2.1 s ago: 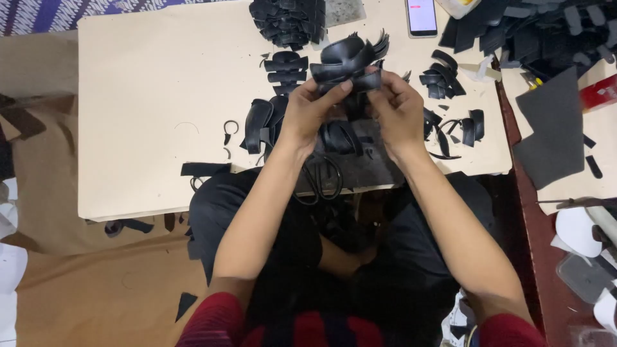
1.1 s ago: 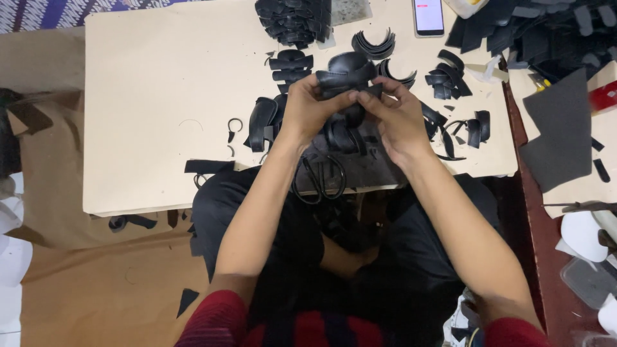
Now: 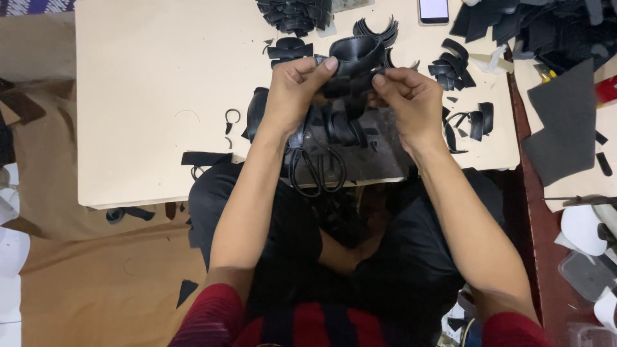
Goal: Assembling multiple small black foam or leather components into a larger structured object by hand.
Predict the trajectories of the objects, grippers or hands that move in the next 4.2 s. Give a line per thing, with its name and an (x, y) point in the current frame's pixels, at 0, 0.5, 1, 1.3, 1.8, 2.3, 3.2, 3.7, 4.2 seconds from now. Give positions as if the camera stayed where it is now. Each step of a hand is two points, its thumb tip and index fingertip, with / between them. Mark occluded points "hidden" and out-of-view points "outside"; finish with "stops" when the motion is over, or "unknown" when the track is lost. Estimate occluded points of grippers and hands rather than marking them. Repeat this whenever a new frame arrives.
black leather sandal upper with cross straps: (352, 67) (349, 59) (355, 59) (357, 67) (343, 62) (373, 76) (364, 59) (345, 49) (347, 53)
short black leather strap: (487, 118) (487, 118) (487, 118) (487, 118) (484, 117) (482, 117) (424, 84) (403, 65) (377, 90)
left hand: (334, 61)/(318, 90) (342, 78)/(340, 61) (351, 86)/(349, 65) (359, 86)/(357, 73) (348, 77)/(346, 74) (367, 92)/(375, 85) (365, 91)/(368, 75) (352, 77)/(354, 75) (351, 78)/(350, 70)
right hand: (376, 79)/(378, 75) (363, 89)/(373, 63) (377, 80)/(383, 69) (367, 84)/(375, 75) (476, 62)/(477, 65) (476, 114)/(490, 121) (406, 82)/(419, 83) (404, 68)/(408, 72) (358, 87)/(366, 83)

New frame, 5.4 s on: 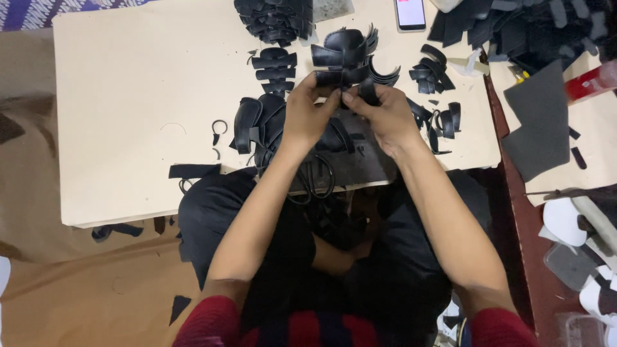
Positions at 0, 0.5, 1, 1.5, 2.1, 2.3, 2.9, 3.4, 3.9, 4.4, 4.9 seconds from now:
black leather sandal upper with cross straps: (343, 62) (334, 67) (327, 55) (327, 54) (337, 60) (348, 64) (338, 61) (349, 58) (345, 54) (345, 57) (352, 53)
left hand: (338, 90)/(335, 79) (338, 97)/(335, 86) (334, 86)/(332, 73) (335, 86)/(331, 78) (340, 92)/(337, 80) (346, 95)/(346, 86) (346, 92)/(347, 88) (346, 90)/(347, 87) (335, 84)/(338, 82) stops
right hand: (339, 95)/(343, 92) (344, 100)/(347, 95) (366, 89)/(357, 94) (353, 86)/(352, 78) (353, 89)/(351, 85) (358, 91)/(360, 90) (354, 81)/(356, 83) (354, 89)/(360, 86) (347, 96)/(347, 88) (359, 89)/(359, 88) (359, 87)/(363, 80)

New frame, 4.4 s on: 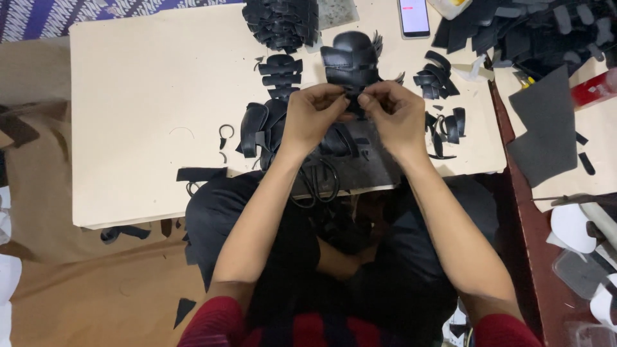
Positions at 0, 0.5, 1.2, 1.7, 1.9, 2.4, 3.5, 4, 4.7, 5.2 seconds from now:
black leather sandal upper with cross straps: (351, 65) (357, 61) (364, 52) (364, 53) (368, 52) (362, 58) (345, 73) (307, 76) hidden hidden
short black leather strap: (364, 98) (364, 93) (366, 83) (370, 90) (369, 87) (362, 95) (351, 86) (314, 88) hidden hidden
tapered black leather tongue piece: (253, 125) (253, 125) (253, 125) (253, 125) (253, 125) (253, 125) (253, 125) (253, 125) (253, 125) (258, 112)
left hand: (349, 100)/(348, 91) (348, 96)/(349, 88) (337, 85)/(341, 82) (342, 83)/(346, 80) (342, 84)/(344, 79) (342, 86)/(327, 73) (351, 90)/(344, 90) (272, 62)/(270, 68) (233, 68)/(230, 58) (261, 121)/(237, 109)
right hand: (364, 95)/(365, 94) (364, 94)/(368, 87) (360, 98)/(363, 83) (368, 88)/(368, 85) (372, 86)/(370, 83) (369, 96)/(365, 88) (355, 91)/(360, 97) (316, 86)/(322, 84) (286, 24)/(285, 31) (336, 130)/(340, 127)

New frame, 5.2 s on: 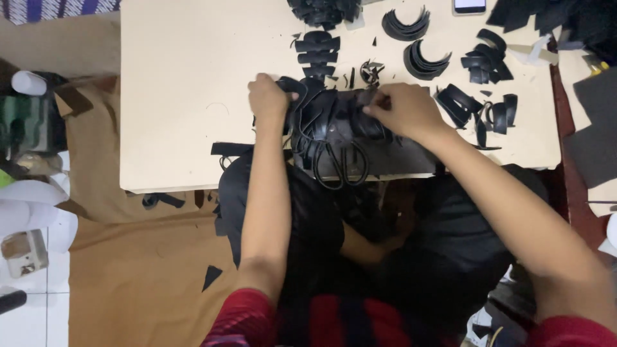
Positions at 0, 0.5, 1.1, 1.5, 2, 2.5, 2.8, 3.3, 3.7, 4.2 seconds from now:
tapered black leather tongue piece: (290, 92) (352, 67) (382, 69) (405, 83) (393, 89) (392, 89) (395, 82) (379, 46) (355, 59) (372, 60)
left hand: (292, 101)/(269, 88) (365, 70)/(356, 51) (377, 69)/(379, 65) (406, 83)/(405, 81) (384, 94)/(381, 92) (386, 99)/(392, 92) (387, 89)/(368, 103) (374, 49)/(376, 40) (349, 55)/(348, 50) (370, 62)/(371, 48)
right hand: (369, 112)/(373, 109) (349, 105)/(356, 89) (392, 97)/(399, 90) (412, 87)/(422, 75) (391, 103)/(396, 94) (390, 101)/(396, 95) (397, 93)/(398, 92) (432, 45)/(438, 38) (405, 76)/(417, 67) (413, 69)/(414, 54)

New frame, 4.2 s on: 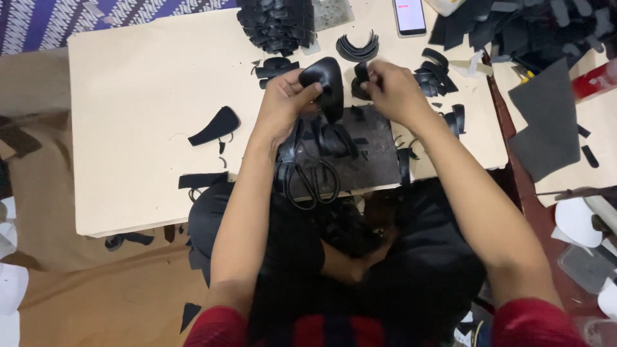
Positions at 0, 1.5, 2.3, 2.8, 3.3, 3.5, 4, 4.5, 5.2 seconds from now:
tapered black leather tongue piece: (327, 85) (341, 92) (339, 82) (342, 92) stops
long curved black leather strap: (362, 73) (371, 96) (372, 91) (375, 93) (376, 88) (371, 91) (372, 93) (372, 95) (365, 97)
left hand: (326, 87)/(325, 73) (340, 97)/(342, 85) (336, 90)/(340, 75) (342, 93)/(348, 78) (348, 96)/(350, 86) (345, 93)/(346, 84) (337, 92)/(341, 84) (336, 89)/(341, 88) (332, 92)/(333, 83)
right hand: (367, 88)/(367, 75) (353, 90)/(354, 90) (345, 89)/(352, 82) (346, 91)/(350, 85) (354, 82)/(358, 82) (345, 89)/(350, 86) (347, 92)/(352, 92) (348, 90)/(350, 84) (343, 96)/(349, 91)

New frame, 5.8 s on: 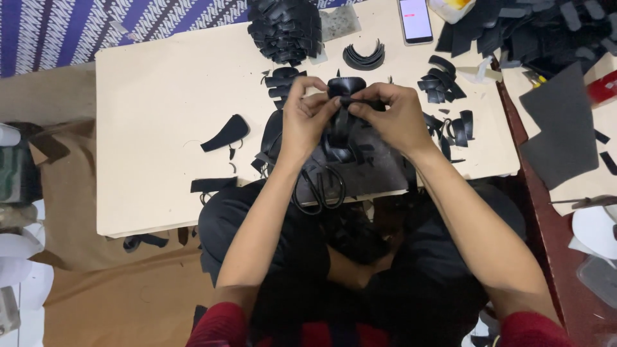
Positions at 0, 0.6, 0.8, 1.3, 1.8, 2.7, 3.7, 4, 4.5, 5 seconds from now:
long curved black leather strap: (368, 104) (369, 98) (367, 100) (366, 100) (358, 105) (365, 99) (367, 91) (358, 88) (346, 88) (344, 93)
left hand: (339, 97)/(327, 88) (346, 102)/(346, 92) (348, 105)/(350, 93) (343, 98)/(339, 95) (336, 103)/(335, 96) (342, 102)/(345, 94) (334, 95)/(336, 90) (318, 84)/(322, 72) (328, 91)/(323, 100) (338, 92)/(334, 96)
right hand: (347, 104)/(352, 95) (349, 101)/(357, 89) (347, 99)/(358, 91) (343, 99)/(351, 92) (340, 103)/(339, 98) (349, 101)/(357, 93) (352, 94)/(354, 89) (363, 89)/(364, 84) (358, 90)/(362, 87) (350, 96)/(359, 90)

